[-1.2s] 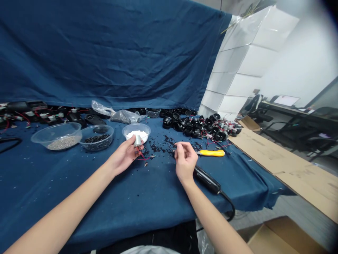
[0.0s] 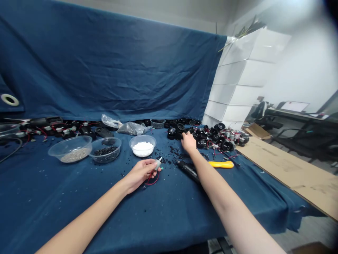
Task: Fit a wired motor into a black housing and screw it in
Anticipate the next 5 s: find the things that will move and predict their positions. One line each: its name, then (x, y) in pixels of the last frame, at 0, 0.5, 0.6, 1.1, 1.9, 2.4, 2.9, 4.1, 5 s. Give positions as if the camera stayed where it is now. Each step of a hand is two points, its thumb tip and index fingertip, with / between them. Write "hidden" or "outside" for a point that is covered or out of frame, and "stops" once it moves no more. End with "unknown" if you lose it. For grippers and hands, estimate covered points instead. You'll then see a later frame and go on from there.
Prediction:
small silver motor with red and black wires: (157, 165) (156, 164) (157, 165) (159, 165) (155, 162) (153, 161) (154, 162) (151, 158) (153, 159)
round black plastic housing: hidden hidden (180, 138) (178, 141) (161, 153) (160, 168) (162, 173) (162, 158) (161, 154)
left hand: (160, 163)/(161, 165) (160, 163)/(160, 165) (161, 164)/(160, 165) (161, 166)/(161, 166) (158, 160)/(159, 162) (156, 159)/(157, 161) (158, 159)/(158, 163) (155, 156)/(155, 155) (156, 157)/(156, 156)
right hand: (181, 139)/(182, 135) (179, 140)/(181, 137) (179, 139)/(181, 136) (176, 142)/(177, 139) (162, 143)/(161, 142) (158, 161)/(156, 160) (161, 171)/(156, 168) (157, 152)/(156, 158) (160, 156)/(154, 151)

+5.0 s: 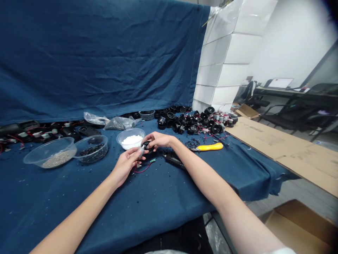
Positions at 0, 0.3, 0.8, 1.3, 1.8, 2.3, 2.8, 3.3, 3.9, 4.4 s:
left hand: (143, 150)/(145, 149) (143, 150)/(145, 149) (143, 150)/(143, 148) (143, 150)/(142, 151) (143, 150)/(140, 152) (143, 151)/(139, 153) (142, 151)/(138, 155) (143, 152)/(139, 153) (142, 151)/(145, 149) (145, 156)/(145, 148)

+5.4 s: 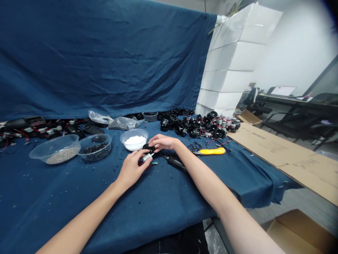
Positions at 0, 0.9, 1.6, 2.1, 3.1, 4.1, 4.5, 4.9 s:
small silver motor with red and black wires: (147, 158) (152, 164) (141, 154) (142, 156) (140, 156) (140, 155) (141, 157) hidden
left hand: (151, 159)/(150, 153) (155, 165)/(154, 162) (146, 154)/(142, 153) (147, 156)/(141, 157) (146, 155)/(140, 156) (146, 155)/(137, 141) (145, 158)/(142, 142) (146, 158)/(144, 159)
right hand: (149, 147)/(149, 146) (147, 153)/(148, 153) (147, 149)/(147, 149) (148, 148)/(147, 147) (150, 151)/(147, 148) (148, 151)/(143, 144) (150, 156)/(145, 150) (148, 156)/(145, 151)

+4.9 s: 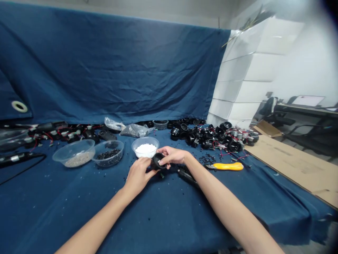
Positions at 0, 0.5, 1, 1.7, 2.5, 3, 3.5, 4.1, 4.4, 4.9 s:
round black plastic housing: (158, 162) (156, 164) (173, 181) (178, 196) (178, 195) (179, 194) (176, 184) (181, 187) (182, 183) (183, 190)
left hand: (158, 170)/(156, 170) (156, 166)/(157, 166) (172, 183)/(174, 179) (172, 190)/(176, 192) (173, 189)/(173, 193) (181, 200)/(170, 205) (175, 187)/(174, 189) (178, 193)/(176, 192) (179, 191)/(178, 190) (186, 202)/(186, 201)
right hand: (160, 168)/(157, 161) (162, 177)/(154, 158) (162, 193)/(170, 168) (166, 212)/(170, 180) (166, 208)/(173, 179) (170, 215)/(170, 184) (162, 195)/(172, 174) (172, 210)/(172, 177) (173, 206)/(172, 173) (182, 221)/(170, 186)

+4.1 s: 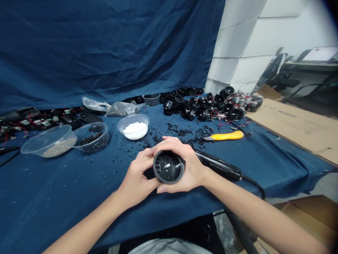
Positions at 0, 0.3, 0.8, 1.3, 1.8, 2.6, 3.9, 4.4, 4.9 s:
round black plastic housing: (169, 167) (170, 162) (171, 170) (169, 171) (169, 173) (173, 186) (111, 136) (136, 143) (139, 145)
left hand: (167, 172)/(165, 171) (166, 172)/(167, 169) (176, 182)/(176, 180) (172, 175)/(171, 180) (169, 177)/(170, 180) (172, 180)/(182, 171) (130, 138)/(131, 146) (144, 148)/(154, 143) (149, 152)/(154, 141)
right hand: (156, 196)/(156, 157) (157, 193)/(155, 153) (167, 210)/(152, 169) (160, 199)/(155, 167) (163, 198)/(154, 170) (167, 209)/(154, 181) (161, 138)/(161, 135) (157, 138)/(159, 140) (161, 135)/(166, 140)

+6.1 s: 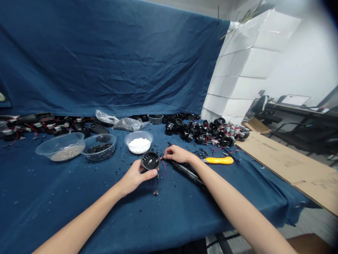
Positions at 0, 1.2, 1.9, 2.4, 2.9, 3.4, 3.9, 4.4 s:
round black plastic housing: (150, 162) (149, 162) (150, 172) (153, 176) (157, 178) (157, 178) stops
black corded electric screwdriver: (191, 175) (191, 175) (196, 179) (207, 208) (198, 205) (195, 206) (196, 213) (209, 218)
left hand: (159, 171)/(158, 167) (159, 170)/(154, 158) (159, 181)/(158, 168) (158, 181)/(161, 170) (157, 182)/(162, 173) (158, 183)/(162, 174) (158, 184)/(161, 175) (162, 186)/(164, 176)
right hand: (164, 158)/(166, 160) (168, 154)/(174, 159) (209, 189)/(201, 176) (235, 229)/(212, 197) (225, 226)/(206, 196) (220, 226)/(205, 196) (209, 223)/(197, 199) (208, 231)/(197, 198)

